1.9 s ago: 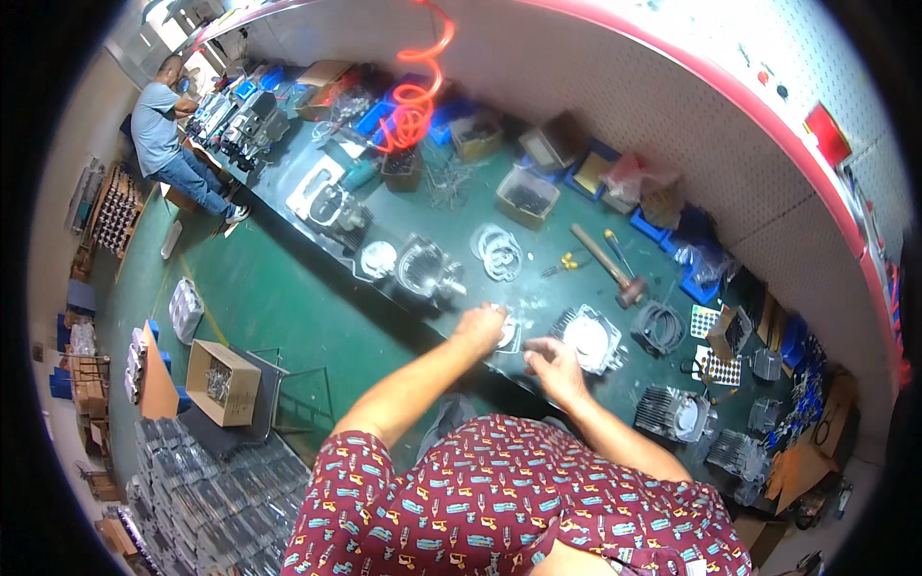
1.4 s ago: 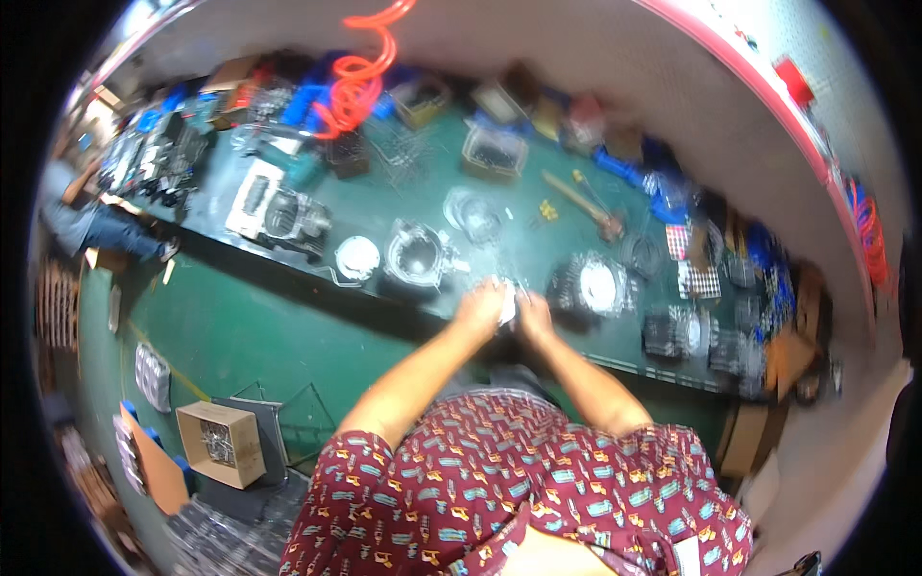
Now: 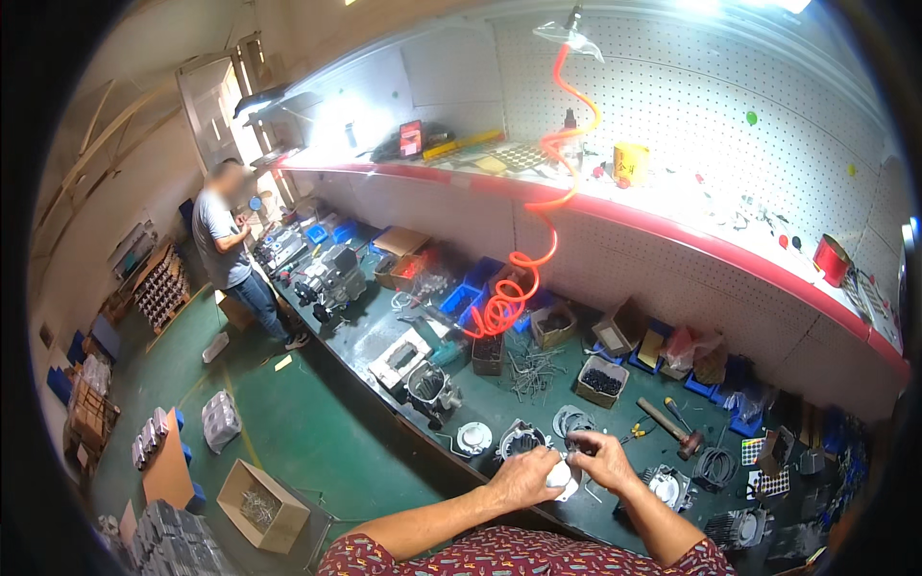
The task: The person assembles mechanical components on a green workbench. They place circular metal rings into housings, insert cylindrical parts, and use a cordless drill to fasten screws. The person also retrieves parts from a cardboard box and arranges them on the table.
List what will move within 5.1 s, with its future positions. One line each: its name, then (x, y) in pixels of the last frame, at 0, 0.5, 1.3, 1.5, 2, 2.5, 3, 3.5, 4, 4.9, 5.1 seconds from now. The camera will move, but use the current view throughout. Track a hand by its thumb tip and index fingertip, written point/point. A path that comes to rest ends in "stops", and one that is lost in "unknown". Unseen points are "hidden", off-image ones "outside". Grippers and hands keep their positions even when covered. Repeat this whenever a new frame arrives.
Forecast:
round silver cover with bent tube: (560, 477) (512, 447) (502, 433) (517, 437) (527, 441) stops
left hand: (562, 486)/(556, 462) (516, 459)/(508, 433) (498, 450)/(487, 423) (509, 454)/(501, 428) (522, 454)/(513, 431) (523, 459)/(514, 438) (525, 459)/(520, 441) (525, 456)/(522, 432) (524, 456)/(521, 434) (525, 456)/(524, 443) (522, 447)/(521, 436)
right hand: (570, 458)/(569, 439) (530, 428)/(523, 408) (558, 428)/(555, 422) (552, 420)/(550, 412) (532, 427)/(521, 414) (534, 430)/(524, 422) (535, 432)/(532, 423) (537, 432)/(532, 420) (536, 429)/(528, 420) (532, 428)/(533, 428) (534, 425)/(535, 424)

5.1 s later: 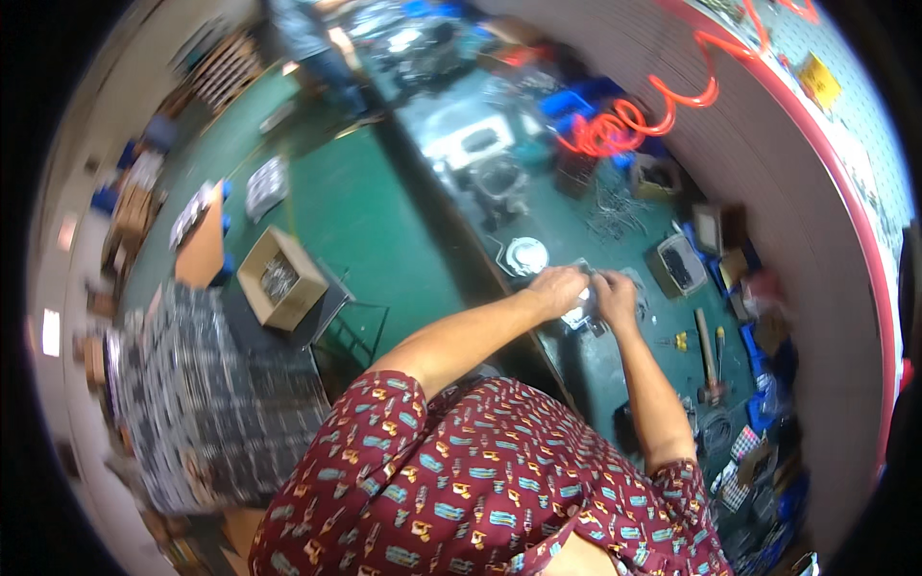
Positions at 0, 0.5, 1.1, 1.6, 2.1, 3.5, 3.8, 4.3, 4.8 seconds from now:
round silver cover with bent tube: (526, 256) (530, 255) (511, 257) (510, 262) (503, 257) (452, 133) (484, 162) (502, 181) (503, 180)
left hand: (570, 293)/(574, 281) (529, 274)/(544, 267) (512, 269)/(510, 247) (503, 273)/(516, 251) (494, 269)/(505, 247) (449, 158)/(450, 134) (478, 186)/(481, 162) (494, 199)/(502, 178) (497, 199)/(504, 177)
right hand: (592, 275)/(592, 274) (617, 274)/(622, 265) (524, 280)/(541, 274) (522, 279)/(512, 281) (510, 279)/(514, 272) (536, 127)/(537, 133) (539, 166)/(539, 164) (521, 178)/(519, 168) (521, 176)/(518, 167)

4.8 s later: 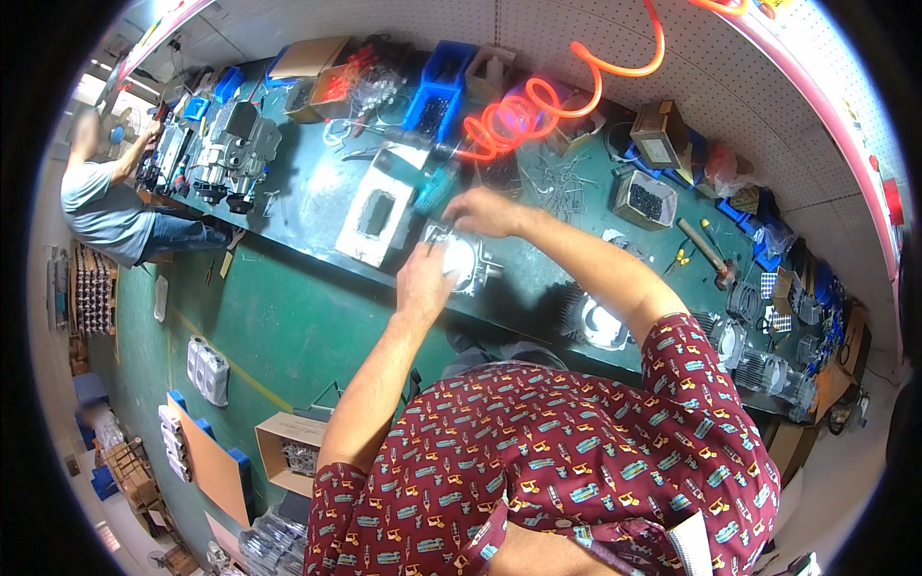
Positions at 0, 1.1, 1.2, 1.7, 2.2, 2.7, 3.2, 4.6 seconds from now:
teal cordless drill: (432, 186) (432, 186) (432, 186) (432, 186) (432, 186) (424, 199) (338, 253) (317, 232)
left hand: (457, 273)/(445, 244) (456, 273)/(446, 251) (457, 276)/(448, 253) (431, 251)/(426, 235) (413, 192)/(430, 176) (387, 198)/(405, 186) (328, 290)/(322, 284) (328, 267)/(337, 251)
right hand: (460, 227)/(448, 218) (455, 232)/(456, 230) (456, 233)/(458, 232) (450, 228)/(450, 221) (492, 260)/(497, 250) (645, 226)/(647, 222) (629, 210)/(634, 203) (497, 249)/(494, 244)

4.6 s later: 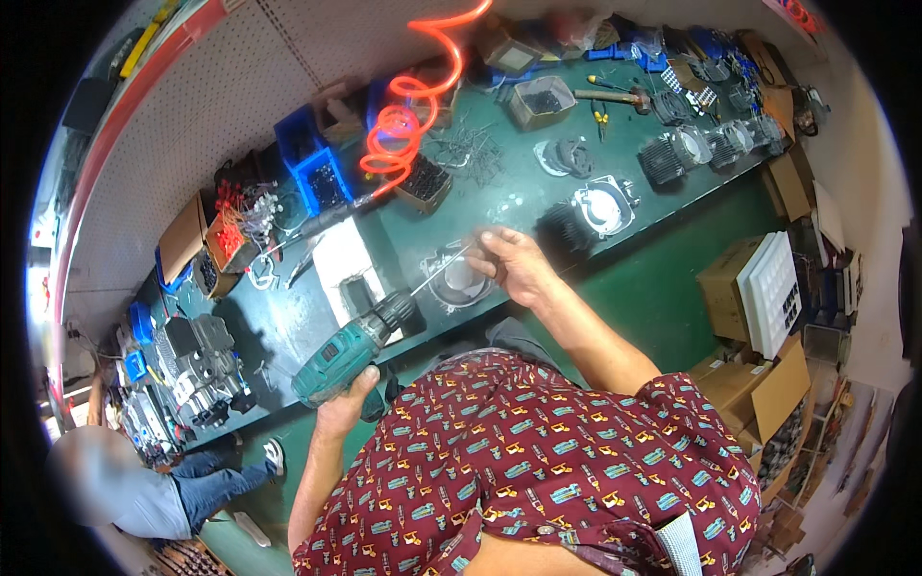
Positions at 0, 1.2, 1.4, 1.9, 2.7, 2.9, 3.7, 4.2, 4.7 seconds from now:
teal cordless drill: (346, 356) (338, 328) (354, 317) (397, 251) (461, 228) (451, 224) (430, 255) (394, 291) (365, 326)
left hand: (372, 375)/(364, 357) (353, 357)/(346, 341) (361, 352)/(352, 333) (376, 304)/(364, 273) (407, 281)/(402, 259) (406, 278)/(405, 251) (395, 300)/(392, 268) (376, 337)/(369, 303) (367, 370)/(360, 337)
right hand: (485, 234)/(477, 233) (469, 249)/(483, 222) (465, 270)/(480, 234) (461, 281)/(471, 247) (457, 278)/(460, 250) (458, 278)/(459, 246) (460, 279)/(463, 246) (470, 243)/(470, 224) (523, 229)/(514, 245)

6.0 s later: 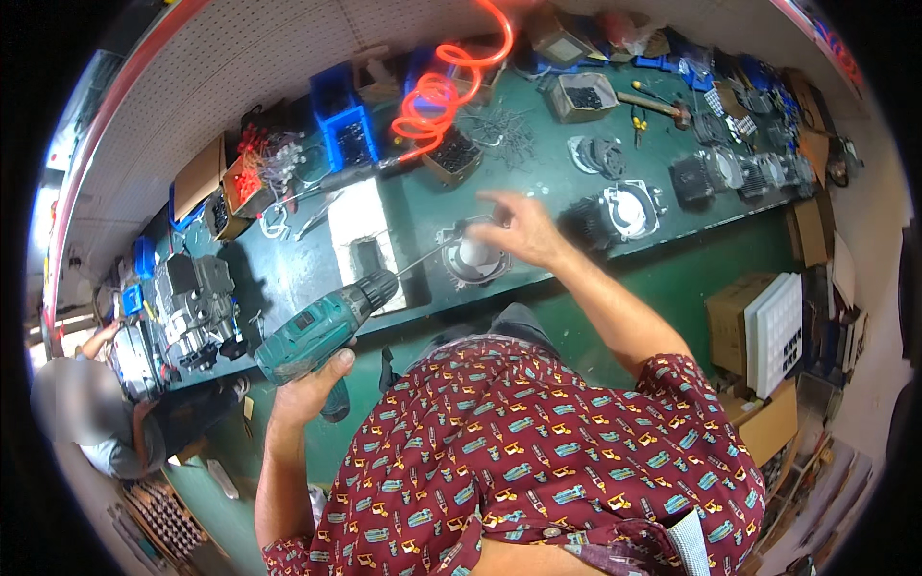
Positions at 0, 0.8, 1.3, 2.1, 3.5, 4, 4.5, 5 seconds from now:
teal cordless drill: (318, 333) (375, 329) (381, 282) (388, 278) (451, 216) (453, 313) (404, 309) (373, 308)
left hand: (350, 357)/(345, 338) (397, 354)/(375, 340) (398, 319)/(380, 296) (408, 316)/(392, 291) (454, 269)/(465, 228) (438, 334)/(431, 309) (426, 342)/(410, 314) (409, 336)/(403, 309)
right hand: (472, 238)/(480, 200) (480, 268)/(463, 226) (479, 270)/(457, 226) (467, 235)/(469, 200) (503, 216)/(498, 214) (515, 210)/(510, 208) (516, 212)/(513, 203) (529, 210)/(521, 207)

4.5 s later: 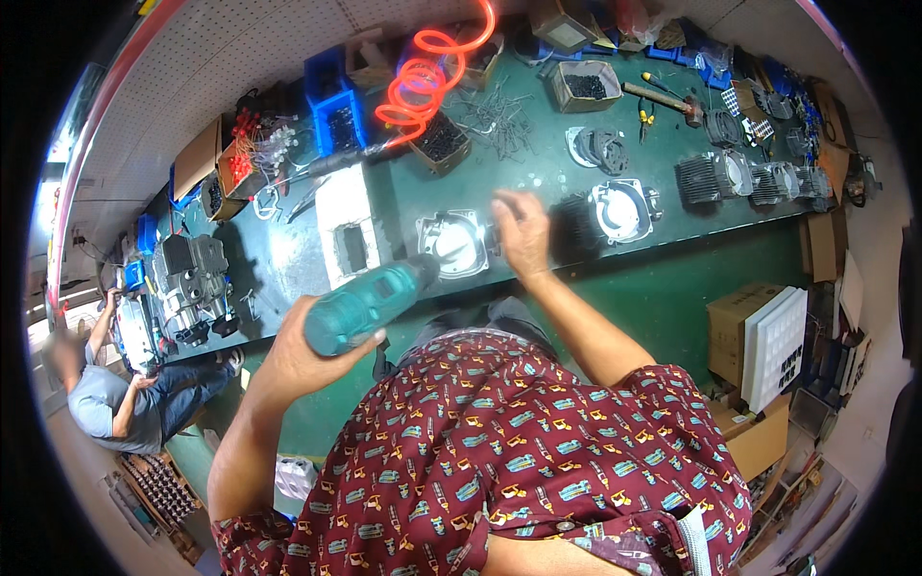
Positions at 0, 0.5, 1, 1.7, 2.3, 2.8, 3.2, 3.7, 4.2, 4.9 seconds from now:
teal cordless drill: (363, 307) (338, 302) (322, 309) (311, 339) (346, 331) (456, 323) (387, 334) (392, 335) (393, 329) (373, 322)
left hand: (382, 341)/(371, 312) (370, 332)/(369, 304) (356, 340)/(354, 311) (338, 369)/(334, 344) (362, 361)/(352, 346) (393, 336)/(398, 306) (360, 357)/(359, 331) (368, 364)/(364, 338) (379, 357)/(380, 328) (379, 357)/(369, 336)
right hand: (497, 206)/(496, 196) (507, 207)/(501, 202) (507, 210)/(500, 216) (485, 248)/(475, 254) (468, 245)/(472, 213) (459, 237)/(458, 216) (469, 242)/(467, 220) (466, 236)/(464, 216) stops

